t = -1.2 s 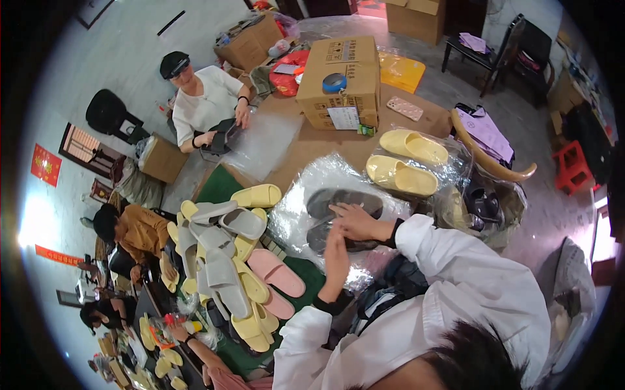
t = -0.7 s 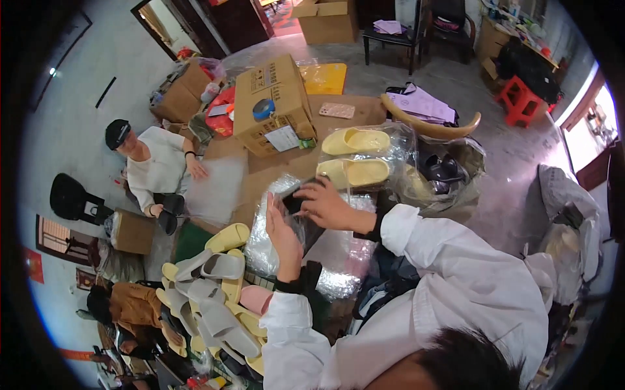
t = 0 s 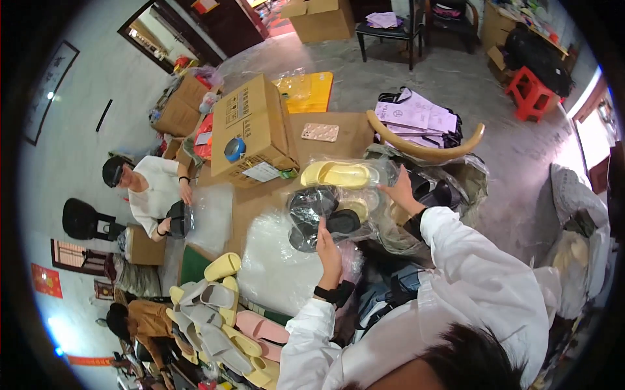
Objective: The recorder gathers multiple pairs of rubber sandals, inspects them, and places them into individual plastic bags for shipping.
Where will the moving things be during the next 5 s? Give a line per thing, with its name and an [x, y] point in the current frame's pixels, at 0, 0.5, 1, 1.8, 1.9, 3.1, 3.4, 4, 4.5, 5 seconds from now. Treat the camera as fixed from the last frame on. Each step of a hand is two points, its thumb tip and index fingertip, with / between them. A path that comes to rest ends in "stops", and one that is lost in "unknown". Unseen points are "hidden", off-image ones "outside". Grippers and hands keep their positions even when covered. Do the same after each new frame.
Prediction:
bagged pair of black sandals: [318, 217] [319, 214] [316, 215] [309, 224] [310, 224] [301, 241] [311, 235] [346, 214] [337, 224] [355, 192]
bagged pair of yellow sandals: [344, 186] [347, 187] [347, 183] [340, 173] [340, 173] [314, 194] [334, 188] [368, 183] [367, 196] [392, 163]
left hand: [324, 228]/[324, 218] [329, 225]/[328, 216] [336, 223]/[337, 214] [351, 225]/[348, 213] [352, 225]/[348, 213] [337, 237]/[341, 229] [348, 245]/[336, 227] [362, 258]/[335, 249] [358, 259]/[356, 254] [383, 245]/[386, 233]
right hand: [379, 187]/[404, 165] [379, 188]/[386, 186] [388, 188]/[391, 191] [389, 190]/[391, 188] [388, 191]/[390, 189] [336, 232]/[335, 219] [347, 214]/[352, 208] [390, 237]/[391, 234] [376, 253]/[371, 250] [406, 207]/[405, 209]

